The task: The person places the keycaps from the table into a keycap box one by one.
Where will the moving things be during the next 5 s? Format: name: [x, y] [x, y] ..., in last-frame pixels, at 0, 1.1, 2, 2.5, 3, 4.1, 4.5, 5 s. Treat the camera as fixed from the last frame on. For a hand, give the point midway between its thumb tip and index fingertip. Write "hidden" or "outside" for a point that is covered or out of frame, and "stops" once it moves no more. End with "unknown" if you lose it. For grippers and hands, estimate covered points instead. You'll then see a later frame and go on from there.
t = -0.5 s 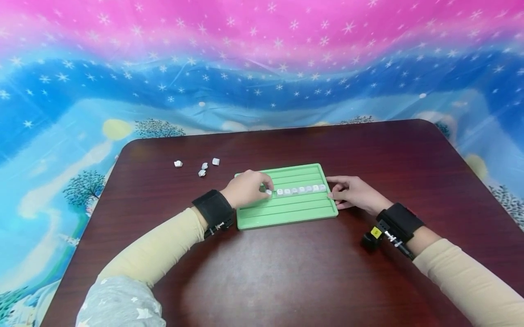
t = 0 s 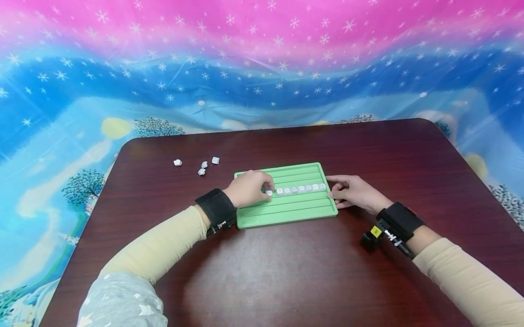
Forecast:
left hand: [275, 197] [277, 195] [260, 180] [220, 168] [201, 168] [205, 173] [208, 173] [212, 175]

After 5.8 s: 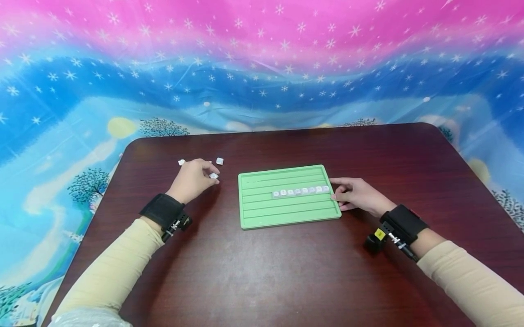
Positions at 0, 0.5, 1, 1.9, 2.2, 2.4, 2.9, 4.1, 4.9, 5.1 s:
white keycap: [214, 176] [218, 177] [222, 177] [243, 183] [251, 186] [254, 187] [262, 192] [269, 195] stops
left hand: [219, 178] [222, 179] [227, 178] [249, 184] [256, 188] [260, 190] [267, 194] [274, 199] [273, 197] [270, 189]

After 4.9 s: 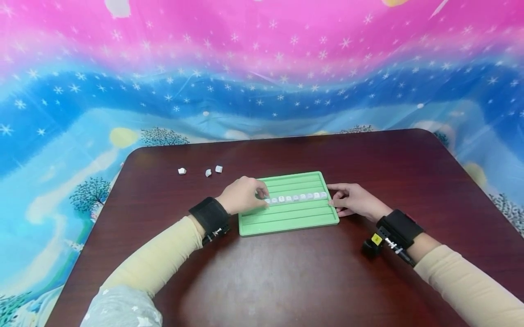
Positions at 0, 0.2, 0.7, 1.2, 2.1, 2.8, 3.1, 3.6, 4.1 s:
white keycap: [208, 173] [208, 173] [208, 173] [208, 173] [207, 172] [207, 174] [206, 178] [210, 181] [215, 182]
left hand: [271, 202] [267, 194] [239, 171] [206, 171] [211, 173] [210, 175] [210, 179] [214, 182] [219, 184]

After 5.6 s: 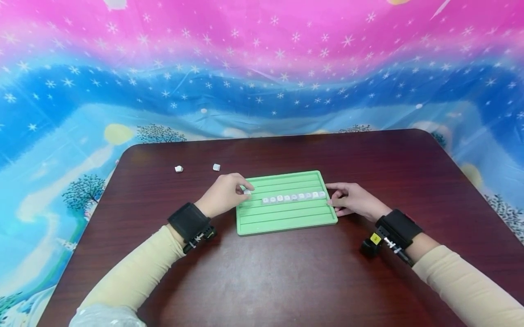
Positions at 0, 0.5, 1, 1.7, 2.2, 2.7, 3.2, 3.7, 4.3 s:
white keycap: [246, 192] [253, 197] [257, 200] stops
left hand: [254, 195] [259, 198] [262, 203] [265, 203] [265, 204] [264, 203] [248, 188] [230, 176] [216, 167]

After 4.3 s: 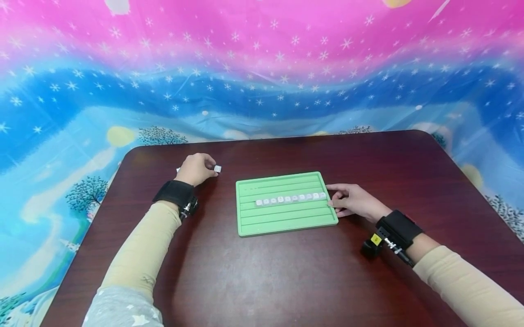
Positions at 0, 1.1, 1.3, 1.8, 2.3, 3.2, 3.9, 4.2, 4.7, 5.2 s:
white keycap: [217, 169] [217, 169] [215, 170] [215, 171] [216, 176] [234, 187] [245, 196] [249, 199] [251, 202] [252, 203]
left hand: [217, 169] [220, 169] [218, 169] [220, 171] [219, 177] [239, 189] [251, 199] [254, 203] [256, 207] [258, 206]

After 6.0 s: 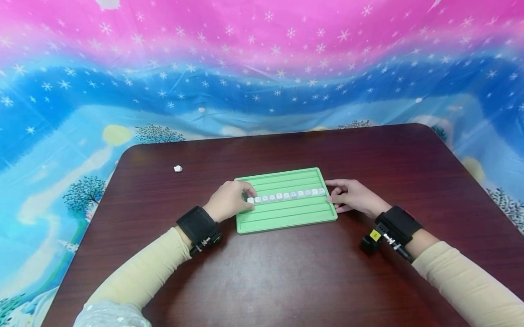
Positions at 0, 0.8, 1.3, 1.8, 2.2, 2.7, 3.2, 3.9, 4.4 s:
left hand: [258, 204] [241, 185] [220, 170] [193, 166] [181, 168] [183, 171] [184, 169] [182, 173] [187, 174]

